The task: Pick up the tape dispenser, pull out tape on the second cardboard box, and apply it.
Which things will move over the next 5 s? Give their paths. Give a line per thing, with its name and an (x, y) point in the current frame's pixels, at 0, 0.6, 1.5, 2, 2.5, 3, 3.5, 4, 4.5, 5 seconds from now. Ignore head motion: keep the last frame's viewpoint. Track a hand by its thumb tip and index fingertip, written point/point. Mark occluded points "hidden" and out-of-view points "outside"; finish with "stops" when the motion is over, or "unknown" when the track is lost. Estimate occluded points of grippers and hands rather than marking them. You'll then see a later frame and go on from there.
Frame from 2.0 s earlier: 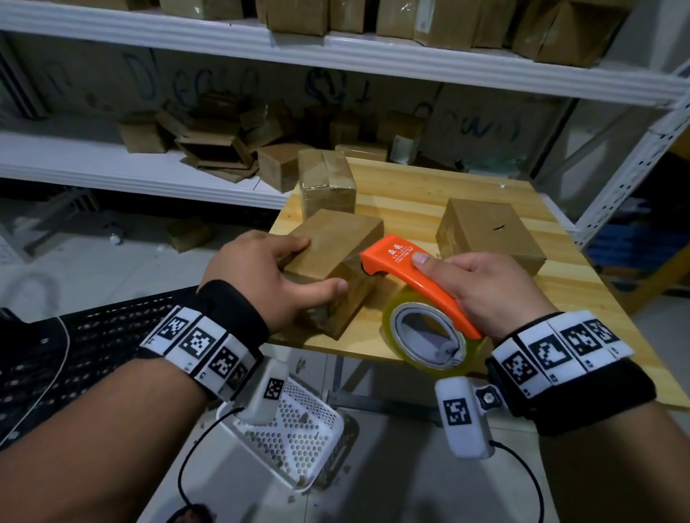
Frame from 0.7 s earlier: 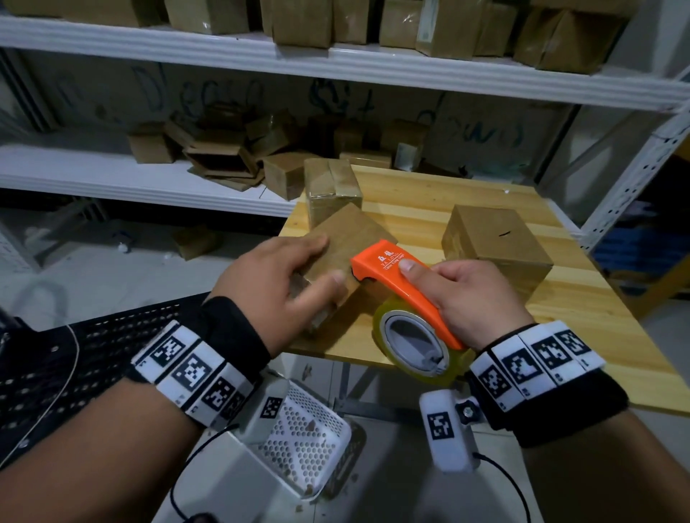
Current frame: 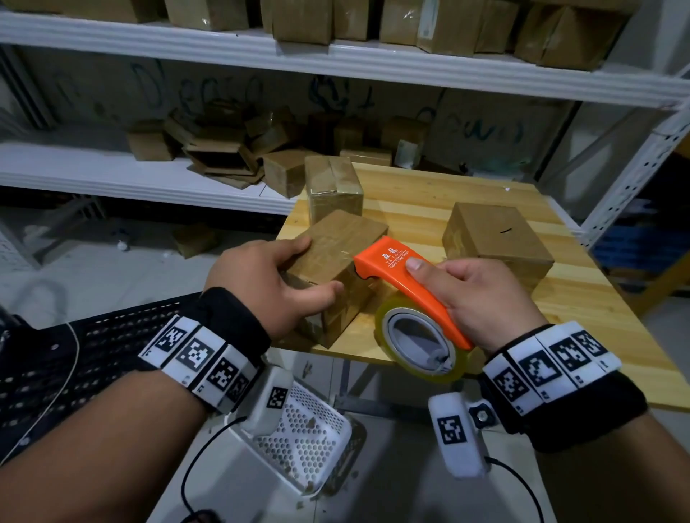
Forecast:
orange tape dispenser with tape roll: (416, 308) (428, 315) (406, 311) (401, 310) (391, 301) (425, 317) (435, 282) (422, 283) (461, 297) (461, 297)
cardboard box with white shipping label: (334, 275) (325, 266) (324, 264) (326, 259) (328, 265) (338, 275) (342, 276) (349, 278) (340, 306) (344, 304)
left hand: (348, 285)/(310, 235) (314, 248)/(289, 235) (289, 238)/(289, 263) (293, 252)/(313, 221) (358, 312)/(335, 236) (358, 307)/(342, 238) (364, 308)/(360, 245) (396, 342)/(345, 256) (328, 237)/(340, 254) (332, 248)/(319, 254)
right hand: (409, 255)/(409, 292) (417, 262)/(420, 300) (393, 262)/(408, 304) (385, 261)/(403, 303) (381, 253)/(398, 299) (401, 272)/(426, 302) (429, 258)/(461, 275) (421, 278)/(444, 275) (361, 243)/(394, 228) (346, 260)/(393, 238)

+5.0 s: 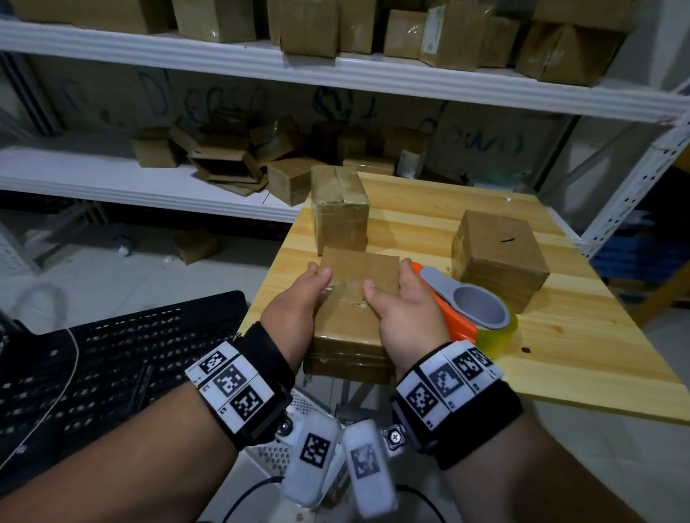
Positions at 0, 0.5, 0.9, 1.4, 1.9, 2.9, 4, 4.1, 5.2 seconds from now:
orange tape dispenser with tape roll: (468, 310) (468, 310) (468, 310) (468, 310) (468, 310) (443, 305) (421, 295) (422, 298) (444, 306)
cardboard box with white shipping label: (350, 314) (358, 313) (351, 280) (357, 287) (366, 284) (355, 311) (339, 309) stops
left hand: (340, 258)/(325, 263) (339, 270)/(336, 261) (315, 266)/(316, 221) (345, 281)/(314, 233) (382, 315)/(309, 223) (334, 335)/(361, 266) (366, 223)/(381, 258) (360, 221)/(377, 259) (297, 217)/(300, 244)
right hand: (354, 270)/(398, 248) (407, 258)/(373, 280) (390, 244)/(408, 217) (376, 275)/(360, 259) (401, 261)/(375, 262) (423, 292)/(450, 271) (425, 264)/(446, 257) (440, 268)/(446, 257) (436, 264)/(449, 277)

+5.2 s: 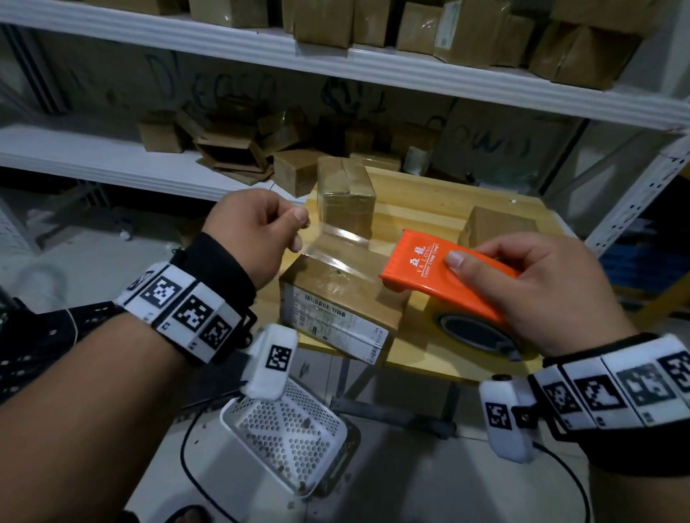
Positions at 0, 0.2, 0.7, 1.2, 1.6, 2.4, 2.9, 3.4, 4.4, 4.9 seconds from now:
orange tape dispenser with tape roll: (456, 293) (457, 301) (457, 313) (457, 316) (459, 319) (483, 325) (454, 324) (421, 310) (415, 317) (411, 315)
cardboard box with white shipping label: (343, 299) (343, 299) (343, 299) (352, 303) (362, 289) (358, 289) (344, 257) (335, 269) (315, 261) (319, 263)
left hand: (306, 204)/(308, 232) (298, 207)/(295, 236) (307, 241)/(302, 267) (374, 249)/(339, 234) (412, 346)/(363, 244) (393, 298)/(341, 236) (340, 229)/(332, 249) (305, 216)/(314, 199) (316, 222)/(290, 198) (298, 222)/(294, 222)
right hand: (444, 256)/(455, 270) (443, 258)/(456, 278) (440, 266)/(454, 287) (441, 267)/(457, 293) (443, 270)/(455, 296) (470, 275)/(475, 301) (446, 277)/(451, 300) (420, 261)/(422, 288) (411, 273)/(418, 296) (407, 266)/(416, 294)

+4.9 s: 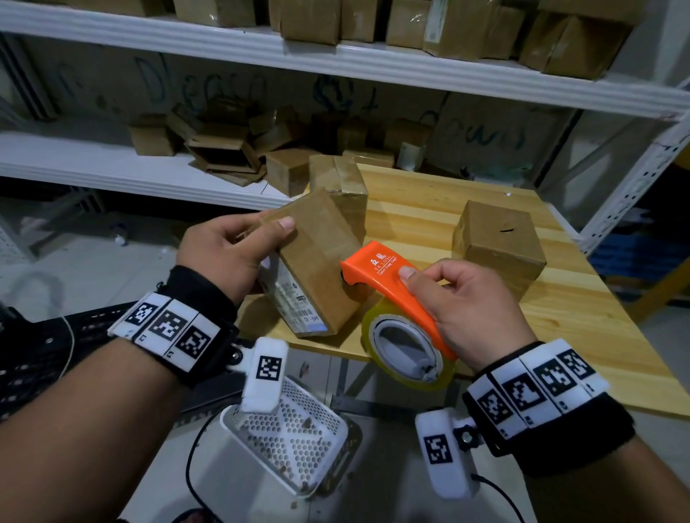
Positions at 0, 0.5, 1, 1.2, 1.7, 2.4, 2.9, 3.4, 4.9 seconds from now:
orange tape dispenser with tape roll: (402, 313) (414, 328) (405, 318) (404, 317) (428, 319) (426, 308) (419, 312) (410, 305) (409, 328)
cardboard box with white shipping label: (310, 263) (307, 263) (314, 278) (324, 277) (323, 276) (331, 272) (325, 261) (331, 246) (312, 266)
left hand: (287, 222)/(284, 222) (280, 216)/(280, 236) (296, 239)/(286, 213) (358, 309)/(332, 237) (347, 296)/(322, 236) (343, 253)/(327, 227) (297, 210)/(310, 252) (353, 285)/(322, 211) (273, 222)/(274, 241)
right hand: (398, 264)/(409, 291) (402, 273)/(420, 305) (394, 262)/(414, 294) (393, 261)/(413, 295) (417, 263)/(433, 297) (428, 257)/(437, 286) (418, 261)/(426, 289) (413, 251)/(419, 281) (402, 274)/(418, 303)

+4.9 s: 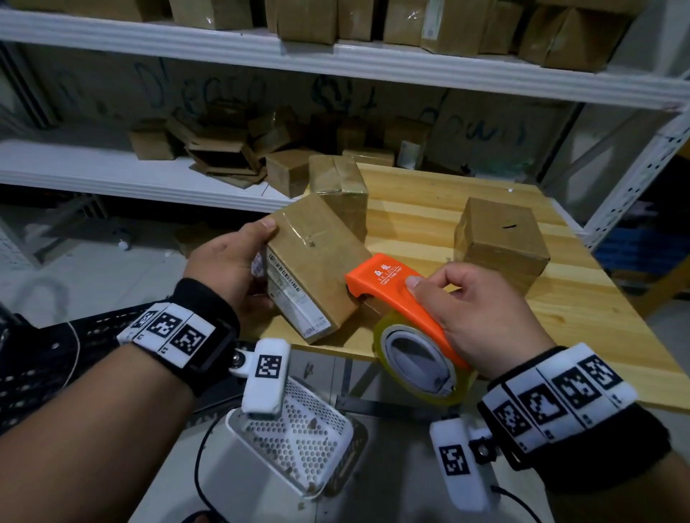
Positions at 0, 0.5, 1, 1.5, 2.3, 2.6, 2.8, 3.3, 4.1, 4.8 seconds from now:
orange tape dispenser with tape roll: (412, 327) (399, 315) (401, 306) (463, 325) (442, 323) (448, 272) (435, 284) (470, 298) stops
cardboard box with white shipping label: (314, 266) (310, 275) (321, 288) (334, 291) (345, 293) (347, 291) (348, 291) (348, 292) (328, 296) (345, 295)
left hand: (274, 223)/(275, 242) (275, 243)/(286, 206) (346, 333)/(337, 243) (349, 331)/(338, 245) (359, 329)/(344, 249) (362, 331)/(344, 246) (365, 329)/(341, 243) (374, 331)/(323, 241) (303, 229)/(284, 226) (289, 244)/(308, 246)
right hand: (404, 273)/(421, 301) (389, 259)/(412, 289) (390, 252)/(408, 281) (440, 274)/(460, 300) (425, 299)/(460, 307) (459, 257)/(474, 281) (430, 282)/(451, 278) (459, 237)/(382, 222) (371, 282)/(357, 268) (392, 253)/(391, 245)

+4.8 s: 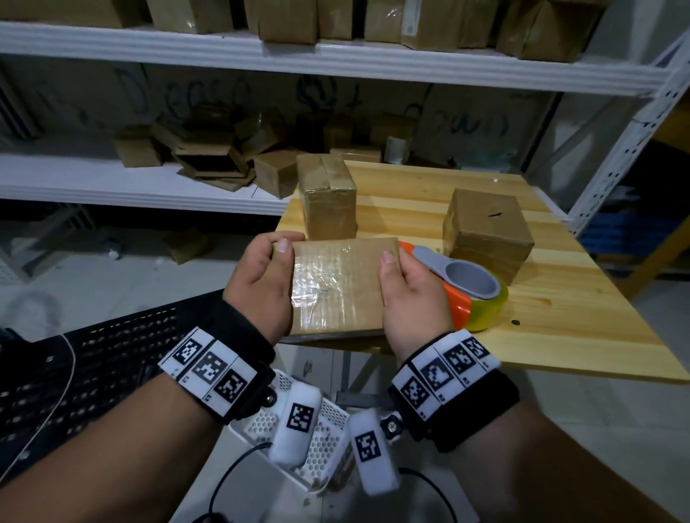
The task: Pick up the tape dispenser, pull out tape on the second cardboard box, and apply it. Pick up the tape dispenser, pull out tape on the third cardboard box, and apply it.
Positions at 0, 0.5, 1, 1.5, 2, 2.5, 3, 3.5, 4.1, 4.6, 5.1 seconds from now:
cardboard box with white shipping label: (339, 288) (340, 288) (341, 287) (341, 288) (340, 287) (331, 250) (397, 177) (409, 154) (367, 190) (377, 199) (377, 199)
left hand: (281, 241)/(300, 242) (278, 240)/(297, 243) (281, 236)/(300, 241) (281, 236)/(300, 240) (281, 235)/(300, 240) (256, 217)/(281, 218) (336, 173)/(333, 179) (315, 161)/(293, 160) (306, 165)/(303, 159) (294, 152)/(290, 155) (415, 136)/(409, 131)
right hand: (382, 244)/(381, 238) (401, 257)/(398, 237) (380, 263)/(385, 253) (385, 265)/(382, 257) (385, 266)/(389, 255) (408, 244)/(403, 230) (384, 215)/(443, 169) (404, 129)/(428, 148) (345, 171)/(370, 168) (381, 133)/(404, 150) (547, 157)/(528, 174)

